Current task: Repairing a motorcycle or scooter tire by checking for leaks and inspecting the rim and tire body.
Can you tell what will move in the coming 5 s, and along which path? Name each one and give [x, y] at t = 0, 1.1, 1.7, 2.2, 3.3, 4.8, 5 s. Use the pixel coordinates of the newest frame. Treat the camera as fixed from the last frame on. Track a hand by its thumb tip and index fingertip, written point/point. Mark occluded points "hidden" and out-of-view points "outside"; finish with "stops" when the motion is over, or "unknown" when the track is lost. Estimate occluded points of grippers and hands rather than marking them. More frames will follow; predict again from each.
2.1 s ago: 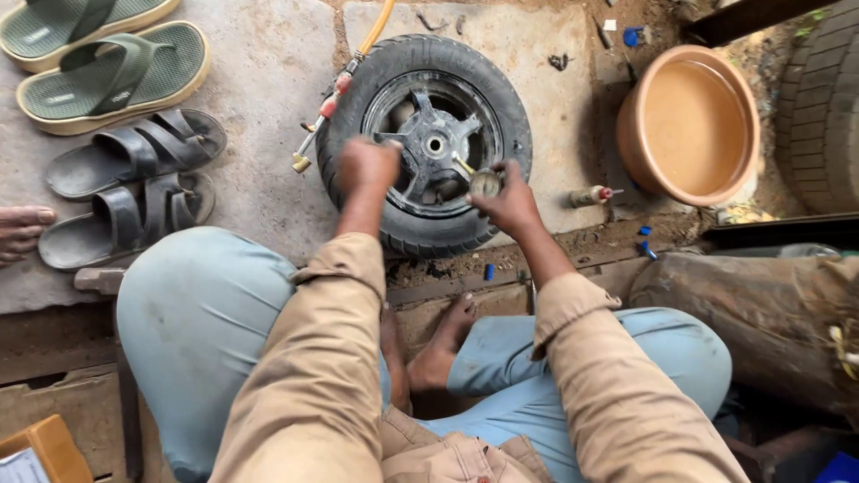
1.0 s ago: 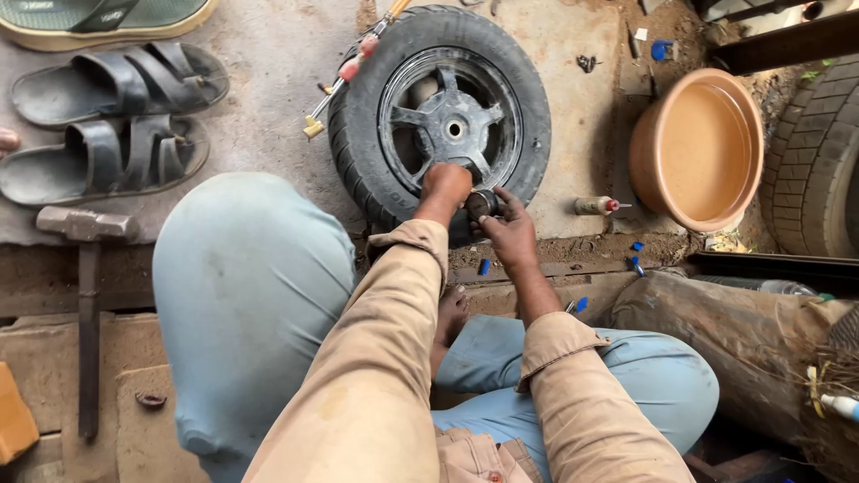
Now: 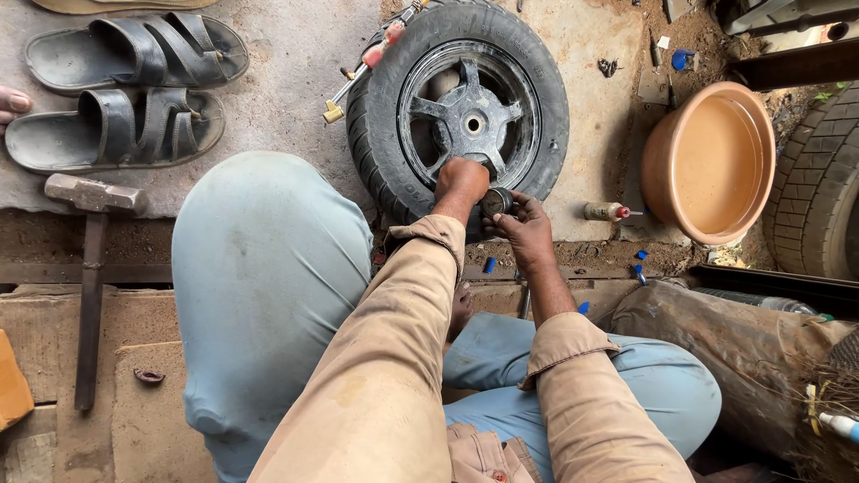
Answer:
yellow air hose with red nozzle: [391, 34] outside outside outside hidden outside outside
clear plastic bottle with green cap: [761, 303] [761, 303] [761, 303] [761, 303] [761, 303] [781, 236] [740, 202]
left hand: [478, 171]/[464, 176] [415, 94]/[378, 55] [354, 71]/[327, 79] [333, 69]/[302, 68] [365, 84]/[344, 85] [617, 149]/[584, 144] [618, 129]/[625, 148]
right hand: [497, 216]/[507, 193] [537, 305]/[535, 299] [664, 312]/[666, 289] [650, 426]/[647, 419] [620, 306]/[615, 310] outside outside

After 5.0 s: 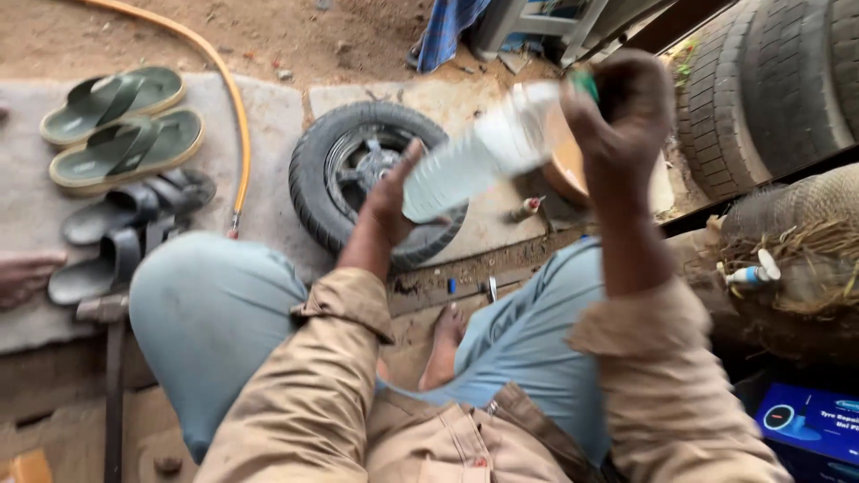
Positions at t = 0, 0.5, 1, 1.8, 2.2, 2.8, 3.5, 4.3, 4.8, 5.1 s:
black scooter wheel with tire: [368, 177] [368, 177] [378, 175] [364, 156] [361, 119] [370, 110] [361, 106] stops
clear plastic bottle with green cap: [490, 150] [447, 170] [524, 139] [509, 178] [501, 146] [469, 137] [486, 223] [477, 210] [485, 207] [480, 218]
left hand: [412, 142]/[445, 155] [343, 175]/[362, 195] [332, 204]/[324, 240] [339, 108]/[291, 132] [377, 36]/[295, 34] [372, 16]/[316, 33] [364, 15]/[317, 27] [368, 15]/[325, 24] stops
right hand: [566, 97]/[597, 78] [471, 119]/[530, 67] [510, 105]/[515, 75] [518, 105]/[532, 56] [515, 97]/[553, 46] [470, 147]/[480, 111] [491, 198]/[453, 215] [479, 192]/[440, 211] [489, 187]/[449, 199] [484, 198]/[455, 208]

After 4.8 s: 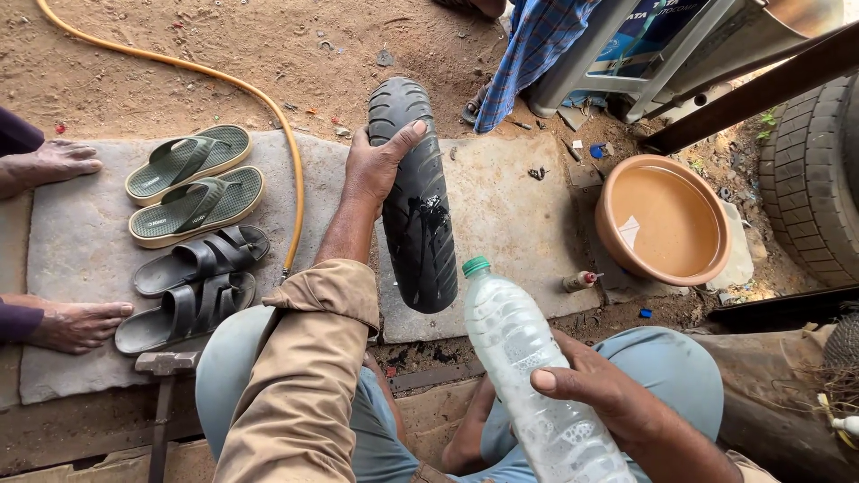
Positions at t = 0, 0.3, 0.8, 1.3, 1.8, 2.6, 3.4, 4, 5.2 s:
black scooter wheel with tire: [413, 197] [414, 196] [413, 195] [417, 195] [414, 190] [413, 187] [411, 204] [348, 230] [330, 229]
clear plastic bottle with green cap: [534, 376] [528, 379] [544, 359] [581, 352] [617, 280] [608, 231] [571, 221] [568, 232] [566, 208]
left hand: [422, 129]/[376, 126] [422, 129]/[377, 126] [418, 124]/[373, 124] [410, 108]/[363, 121] [403, 110]/[388, 98] [401, 105]/[388, 92] [434, 146]/[361, 111] [358, 230]/[305, 129] [297, 236]/[249, 142]
right hand: [540, 372]/[494, 341] [534, 374]/[500, 345] [550, 367]/[531, 321] [555, 363]/[578, 284] [580, 315]/[589, 202] [571, 251]/[609, 163] [547, 223]/[596, 172] [546, 247]/[576, 178] [553, 247]/[525, 158]

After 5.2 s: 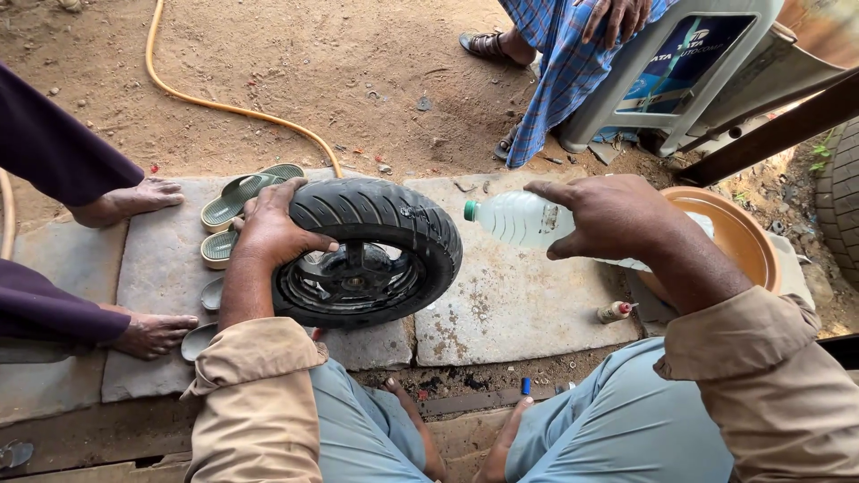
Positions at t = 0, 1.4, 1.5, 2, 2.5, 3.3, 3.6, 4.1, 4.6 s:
black scooter wheel with tire: [362, 252] [363, 254] [361, 255] [360, 254] [360, 254] [358, 256] [358, 263] [411, 255] [484, 212]
clear plastic bottle with green cap: [564, 225] [560, 273] [554, 275] [540, 245] [537, 225] [594, 251] [594, 251] [594, 253] [594, 240]
left hand: [334, 256]/[300, 180] [335, 259]/[303, 183] [335, 259]/[303, 183] [333, 260]/[301, 182] [335, 260]/[302, 183] [332, 260]/[297, 186] [360, 254]/[312, 185] [409, 219]/[358, 168] [469, 259]/[421, 231]
right hand: [553, 261]/[526, 184] [544, 292]/[555, 224] [540, 298]/[546, 231] [528, 277]/[511, 208] [529, 255]/[511, 180] [574, 263]/[604, 198] [575, 262]/[597, 200] [574, 264]/[597, 203] [574, 256]/[608, 196]

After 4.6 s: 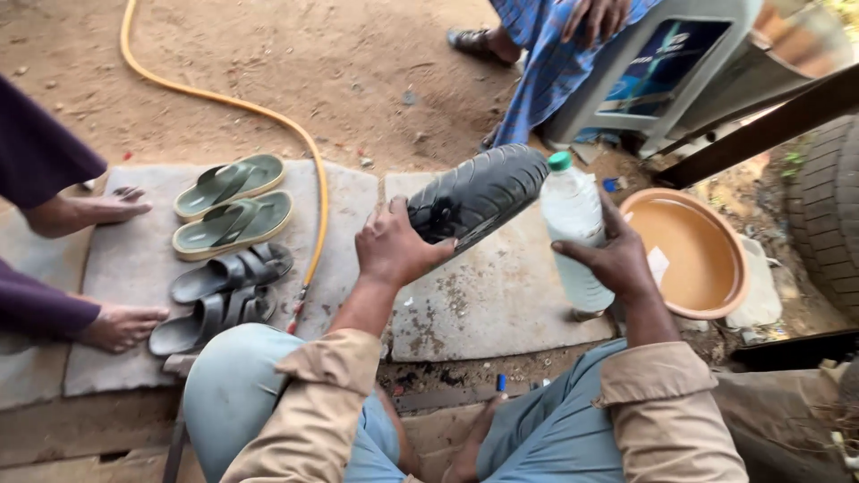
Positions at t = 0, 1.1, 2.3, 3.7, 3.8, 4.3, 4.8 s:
black scooter wheel with tire: [470, 201] [449, 182] [449, 186] [514, 220] [513, 217] [509, 220] [487, 211]
clear plastic bottle with green cap: [577, 235] [577, 219] [598, 235] hidden hidden hidden [590, 242]
left hand: [453, 249]/[405, 218] [464, 218]/[396, 164] [479, 222]/[407, 182] [480, 368]/[477, 361] [481, 369]/[477, 361] [486, 371]/[476, 363] [441, 270]/[428, 263]
right hand: [557, 250]/[593, 191] [562, 239]/[564, 166] [589, 233]/[624, 200] [600, 192]/[592, 192] [602, 193]/[593, 195] [580, 189]/[580, 194] [551, 165]/[554, 196]

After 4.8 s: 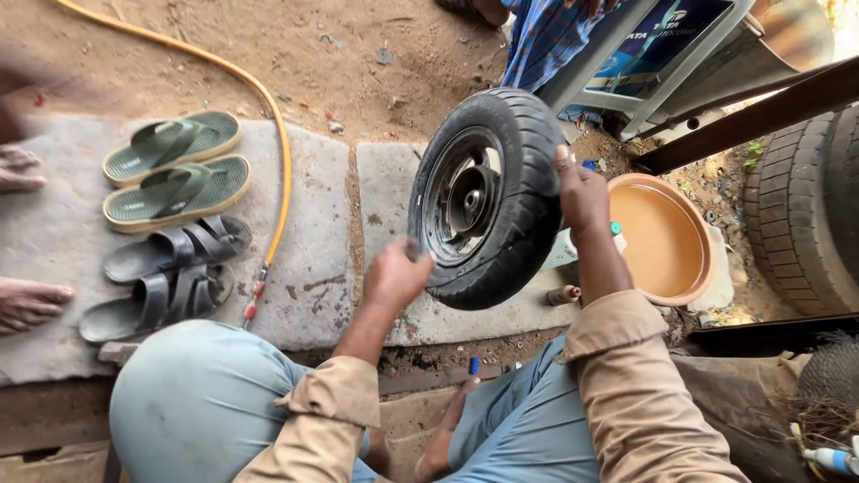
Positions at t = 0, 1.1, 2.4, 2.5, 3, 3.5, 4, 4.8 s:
black scooter wheel with tire: [486, 199] [427, 225] [432, 216] [429, 217] [439, 224] [409, 208] [375, 205] [372, 206]
left hand: [434, 262]/[417, 251] [444, 226]/[377, 169] [447, 231]/[390, 165] [450, 232]/[392, 164] [455, 237]/[411, 187] [386, 190]/[359, 150] [331, 180]/[312, 147] [317, 194]/[304, 151]
right hand: [558, 152]/[556, 184] [502, 188]/[487, 186] [497, 216]/[493, 207] [497, 215]/[494, 205] [492, 219]/[482, 206] [513, 208]/[509, 198] [513, 207]/[507, 199] [522, 211]/[518, 201]

